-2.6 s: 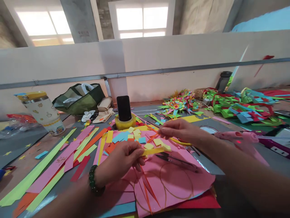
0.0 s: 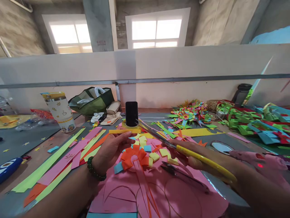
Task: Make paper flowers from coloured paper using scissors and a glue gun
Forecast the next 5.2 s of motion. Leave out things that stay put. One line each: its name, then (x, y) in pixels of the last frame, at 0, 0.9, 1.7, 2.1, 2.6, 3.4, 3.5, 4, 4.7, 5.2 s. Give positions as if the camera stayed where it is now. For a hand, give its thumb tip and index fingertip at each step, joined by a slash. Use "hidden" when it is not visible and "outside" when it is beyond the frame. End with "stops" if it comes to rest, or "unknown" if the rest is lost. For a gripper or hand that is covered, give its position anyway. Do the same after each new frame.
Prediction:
yellow paper strip: (125, 131) (124, 135) (124, 136) (124, 136) (123, 137) (123, 134) (125, 135) (134, 143) (152, 152) (157, 149)
yellow-handled scissors: hidden (176, 157) (175, 157) (176, 158) (176, 158) (192, 149) (194, 151) hidden hidden (212, 164)
left hand: (132, 133)/(133, 132) (134, 138)/(135, 138) (137, 139)/(136, 140) (137, 140)/(138, 139) (135, 140)/(139, 141) (135, 136)/(135, 136) (135, 136)/(135, 136) (147, 146)/(145, 149) (149, 154)/(151, 148) (154, 155)/(149, 163)

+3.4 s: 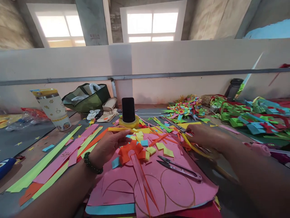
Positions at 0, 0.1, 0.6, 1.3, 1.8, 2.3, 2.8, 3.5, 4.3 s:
yellow paper strip: (120, 130) (122, 130) (131, 138) (149, 146) (154, 143) (148, 138) (142, 134) (158, 158) (170, 143)
yellow-handled scissors: (188, 142) (189, 143) hidden hidden (199, 154) stops
left hand: (132, 131)/(133, 131) (132, 131)/(132, 132) (144, 141)/(142, 144) (146, 148)/(148, 142) (151, 148)/(147, 157) (152, 151)/(149, 163) (141, 136)/(140, 144) (152, 157)/(147, 169) (138, 137)/(137, 141)
right hand: (186, 136)/(186, 134) (190, 140)/(188, 138) (168, 141)/(164, 132) (155, 145)/(151, 145) (153, 145)/(149, 137) (150, 151)/(148, 146) (164, 135)/(160, 132) (159, 157)/(152, 148) (173, 142)/(169, 137)

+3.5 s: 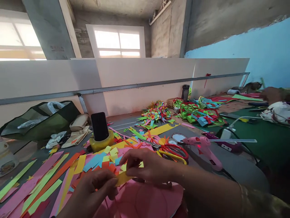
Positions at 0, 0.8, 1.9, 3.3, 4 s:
yellow paper strip: (123, 178) (140, 152) (138, 155) stops
left hand: (120, 176)/(117, 192) (105, 157)/(106, 160) (96, 153)/(100, 152) (97, 153)/(96, 157) (116, 189)/(112, 196)
right hand: (128, 174)/(121, 166) (145, 149)/(142, 144) unknown

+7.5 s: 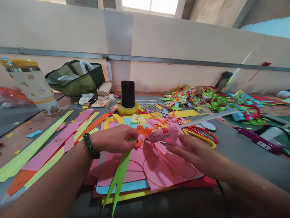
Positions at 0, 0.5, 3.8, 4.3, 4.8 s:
pink glue gun: (170, 136) (166, 139) (253, 114) (255, 137) (245, 135)
green forked paper strip: (121, 173) (120, 173) (122, 172) (138, 146) (156, 152)
left hand: (134, 143)/(138, 148) (134, 143)/(138, 146) (138, 145)/(138, 149) (138, 121)/(133, 125) (146, 124)/(142, 127)
right hand: (164, 144)/(173, 151) (164, 145)/(168, 151) (224, 119)/(234, 134) (231, 137)/(247, 148) (209, 156)/(201, 152)

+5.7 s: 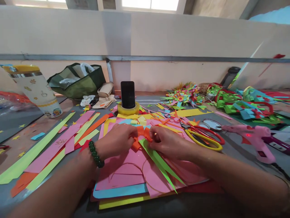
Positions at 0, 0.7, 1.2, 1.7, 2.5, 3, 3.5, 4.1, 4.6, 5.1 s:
green forked paper strip: (159, 161) (157, 163) (156, 166) (152, 167) (154, 168) (153, 167) (154, 168) (154, 167) (154, 164) (151, 160)
orange paper flower with pink tails: (141, 137) (141, 137) (141, 137) (141, 137) (141, 137) (141, 137) (141, 137) (141, 137) (141, 137) (144, 123)
left hand: (131, 137)/(137, 140) (133, 143)/(145, 149) (135, 144)/(143, 150) (136, 145)/(143, 146) (133, 143)/(143, 143) (129, 144)/(139, 151) (128, 145)/(140, 151) (129, 145)/(141, 150) (136, 129)/(136, 124) (153, 128)/(149, 118)
right hand: (150, 144)/(152, 142) (148, 145)/(150, 143) (149, 149)/(148, 145) (146, 150)/(146, 146) (154, 150)/(143, 150) (158, 154)/(146, 159) (159, 149)/(144, 151) (157, 150)/(147, 153) (149, 131)/(148, 121) (153, 120)/(152, 110)

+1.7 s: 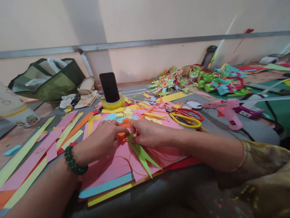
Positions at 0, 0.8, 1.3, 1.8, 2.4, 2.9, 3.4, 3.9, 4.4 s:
green forked paper strip: (141, 154) (143, 154) (142, 154) (142, 154) (143, 153) (141, 151) (134, 148) (132, 147) (90, 121)
orange paper flower with pink tails: (124, 130) (124, 130) (124, 130) (124, 130) (124, 130) (127, 128) (124, 114) (125, 111) (80, 92)
left hand: (122, 137)/(130, 137) (118, 136)/(130, 134) (115, 138)/(127, 142) (113, 139)/(128, 141) (114, 138)/(128, 141) (120, 121)/(120, 117) (132, 117)/(129, 108) (132, 117)/(126, 103) (85, 97)/(80, 94)
right hand: (133, 140)/(133, 136) (140, 138)/(130, 141) (143, 142)/(134, 148) (143, 137)/(131, 141) (142, 138)/(134, 142) (133, 121)/(133, 111) (132, 109)/(132, 99) (131, 116)/(125, 108) (174, 56)/(173, 75)

